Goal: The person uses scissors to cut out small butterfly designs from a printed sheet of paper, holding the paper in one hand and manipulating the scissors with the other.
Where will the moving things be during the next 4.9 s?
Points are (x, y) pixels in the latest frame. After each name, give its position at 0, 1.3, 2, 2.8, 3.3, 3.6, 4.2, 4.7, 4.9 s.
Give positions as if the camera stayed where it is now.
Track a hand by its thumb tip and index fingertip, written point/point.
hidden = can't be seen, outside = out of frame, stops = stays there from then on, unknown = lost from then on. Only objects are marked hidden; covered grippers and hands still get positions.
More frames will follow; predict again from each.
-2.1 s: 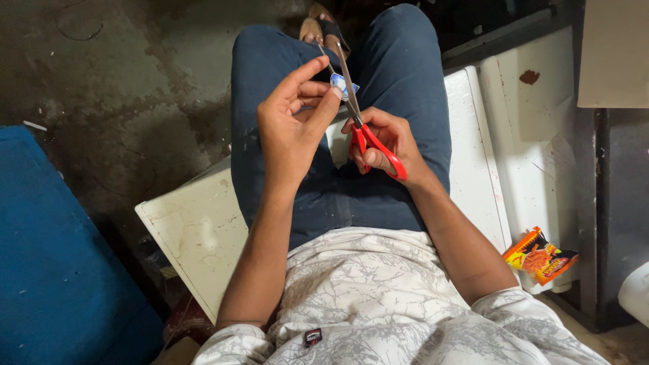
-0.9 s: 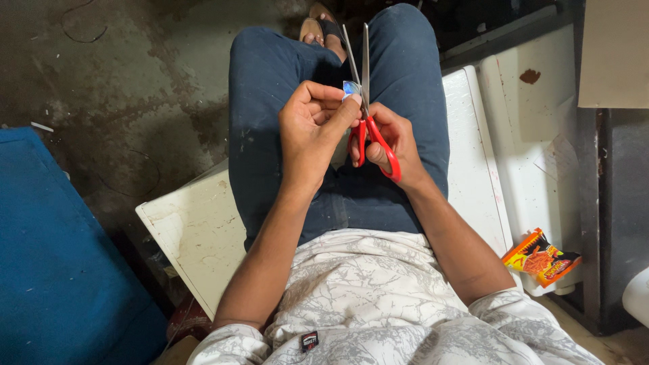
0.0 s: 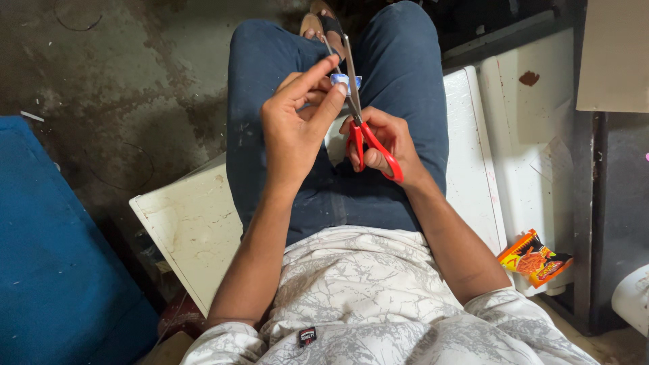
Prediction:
red-handled scissors: (357, 118) (339, 146) (338, 145) (336, 150) (337, 151) (335, 153) (335, 154) (340, 144) (340, 140)
blue paper butterfly cutout: (345, 82) (319, 111) (318, 113) (315, 118) (313, 122) (313, 125) (313, 127) (308, 98) (288, 78)
left hand: (342, 88)/(333, 58) (300, 103)/(310, 91) (304, 110)/(310, 94) (296, 115)/(305, 99) (296, 113)/(304, 103) (300, 117)/(304, 106) (300, 117)/(305, 107) (295, 93)/(294, 82) (274, 77)/(268, 64)
right hand: (372, 158)/(347, 131) (362, 182)/(334, 159) (358, 180)/(335, 156) (359, 187)/(333, 159) (351, 188)/(334, 160) (353, 191)/(331, 162) (348, 192)/(333, 165) (372, 179)/(333, 160) (372, 176)/(334, 156)

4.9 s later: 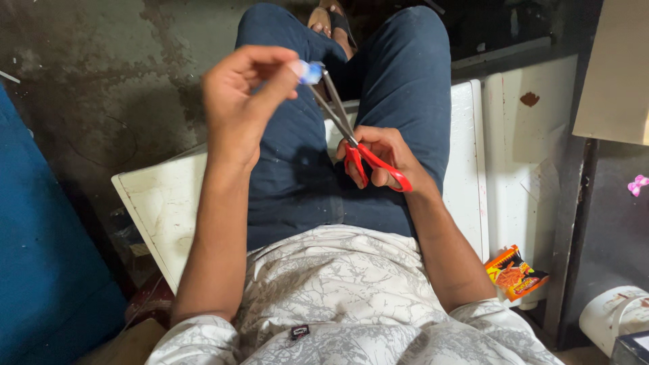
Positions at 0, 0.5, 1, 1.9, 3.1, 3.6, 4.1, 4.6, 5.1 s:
red-handled scissors: (353, 141) (388, 96) (403, 92) (384, 100) (347, 148) (348, 148) (349, 144) (352, 145) (355, 155)
blue paper butterfly cutout: (309, 72) (340, 114) (361, 127) (354, 96) (313, 126) (312, 120) (312, 114) (311, 107) (321, 130)
left hand: (295, 69)/(291, 55) (329, 104)/(328, 77) (356, 110)/(364, 103) (347, 93)/(351, 82) (311, 131)/(300, 104) (316, 134)/(303, 109) (312, 132)/(302, 106) (309, 129)/(301, 106) (326, 136)/(310, 118)
right hand: (384, 180)/(342, 156) (376, 134)/(360, 108) (364, 126)/(378, 94) (377, 125)/(365, 109) (331, 159)/(363, 129) (339, 154)/(363, 126) (332, 157)/(366, 125) (335, 157)/(368, 123) (352, 160)/(376, 129)

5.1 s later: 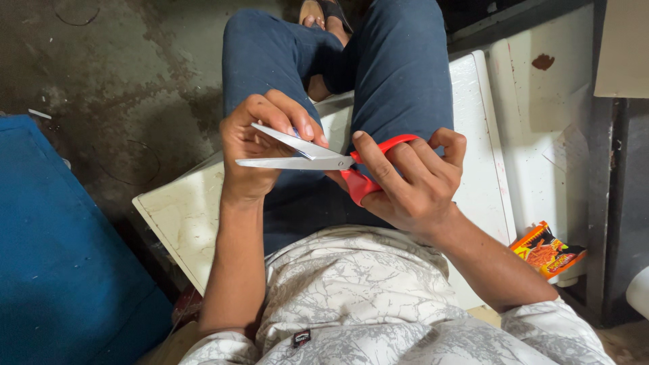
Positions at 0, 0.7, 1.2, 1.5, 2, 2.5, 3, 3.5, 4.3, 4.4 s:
red-handled scissors: (345, 162) (346, 161) (348, 160) (349, 162) (425, 143) (407, 100) (412, 103) (406, 114) (427, 127) (426, 128)
blue paper butterfly cutout: (301, 145) (304, 145) (305, 143) (307, 145) (307, 150) (344, 156) (346, 140) (337, 153) (349, 163) (351, 164)
left hand: (306, 151)/(289, 134) (307, 151)/(288, 134) (309, 150)/(287, 134) (312, 149)/(291, 135) (302, 144)/(289, 149) (316, 157)/(329, 150) (327, 137)/(331, 120) (322, 142)/(329, 126) (318, 154)/(325, 135) (321, 156)/(328, 135)
right hand: (345, 166)/(360, 135) (335, 170)/(362, 134) (342, 166)/(364, 132) (333, 174)/(365, 134) (375, 180)/(397, 130) (357, 152)/(375, 110) (360, 139)/(384, 102) (359, 169)/(380, 117) (363, 183)/(394, 131) (361, 184)/(393, 132)

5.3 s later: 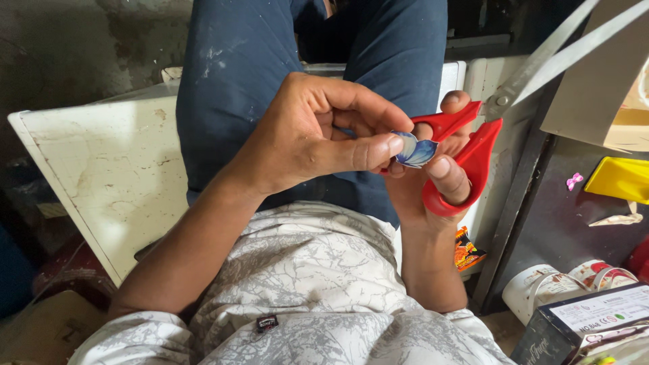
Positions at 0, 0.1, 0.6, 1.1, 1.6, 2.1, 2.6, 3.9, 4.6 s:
red-handled scissors: (496, 106) (496, 106) (474, 100) (468, 101) (485, 108) (490, 105) (585, 101) (453, 112) (562, 212)
blue paper butterfly cutout: (414, 150) (412, 148) (410, 154) (396, 155) (403, 152) (402, 141) (354, 105) (396, 140) (546, 178)
left hand: (391, 147)/(403, 124) (387, 146)/(399, 123) (389, 151)/(398, 131) (380, 149)/(387, 130) (382, 148)/(394, 128) (384, 139)/(387, 125) (344, 105)/(346, 90) (382, 147)/(390, 133) (400, 128)/(400, 114)
right hand: (435, 163)/(452, 114) (433, 164)/(451, 114) (424, 168)/(428, 109) (412, 171)/(423, 106) (412, 166)/(436, 116) (408, 158)/(444, 109) (499, 122)/(541, 91) (425, 138)/(446, 101) (547, 190)/(553, 203)

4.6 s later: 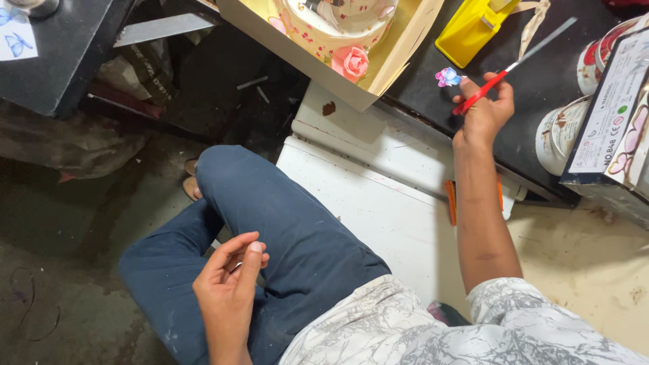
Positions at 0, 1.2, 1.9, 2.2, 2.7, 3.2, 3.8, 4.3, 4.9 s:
red-handled scissors: (502, 75) (186, 248) (188, 238) (188, 231) (180, 268) (174, 314) (179, 308) (184, 308) (192, 304)
blue paper butterfly cutout: (450, 77) hidden hidden hidden (441, 118) stops
printed butterfly sheet: (14, 30) (14, 30) outside outside (66, 201) (144, 173) (139, 179) (182, 173) (195, 172)
left hand: (257, 248)/(254, 235) outside outside outside outside outside/(14, 325) outside (16, 344)/(39, 310) (42, 332)/(58, 300)
right hand: (465, 80)/(489, 76) (188, 271)/(187, 248) (197, 263)/(197, 242) (187, 259)/(186, 243) (186, 291)/(178, 272) (192, 346)/(175, 312) (193, 337)/(180, 306) (195, 337)/(187, 307) (198, 346)/(187, 277)

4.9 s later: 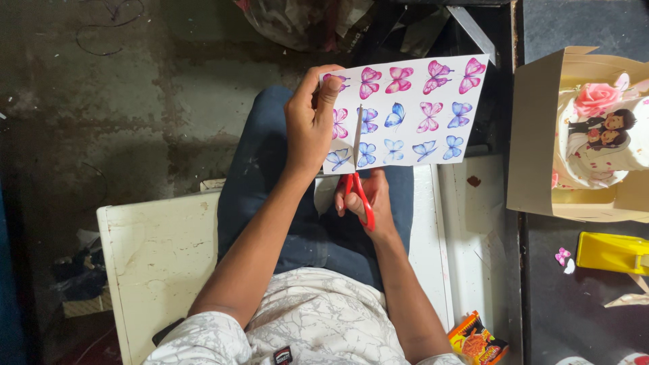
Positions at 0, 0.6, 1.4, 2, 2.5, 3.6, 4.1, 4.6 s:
red-handled scissors: (355, 173) (363, 171) (365, 172) (416, 222) (412, 271) (405, 250) (405, 255) (418, 252)
printed butterfly sheet: (396, 115) (409, 139) (414, 138) (477, 201) (474, 238) (476, 246) (470, 221) (470, 221)
paper strip with three butterflies: hidden hidden hidden hidden hidden (413, 230) (409, 231) (406, 215)
left hand: (337, 78)/(343, 75) (352, 96)/(355, 93) (358, 102)/(357, 99) (446, 166)/(434, 168) (448, 211)/(431, 207) (434, 221)/(420, 217) (430, 219)/(410, 213) (423, 220)/(414, 184)
right hand: (348, 199)/(352, 157) (359, 195)/(339, 185) (345, 201)/(350, 189) (400, 236)/(402, 237) (406, 249)/(404, 245) (403, 267)/(395, 253) (401, 273)/(389, 260) (423, 274)/(401, 255)

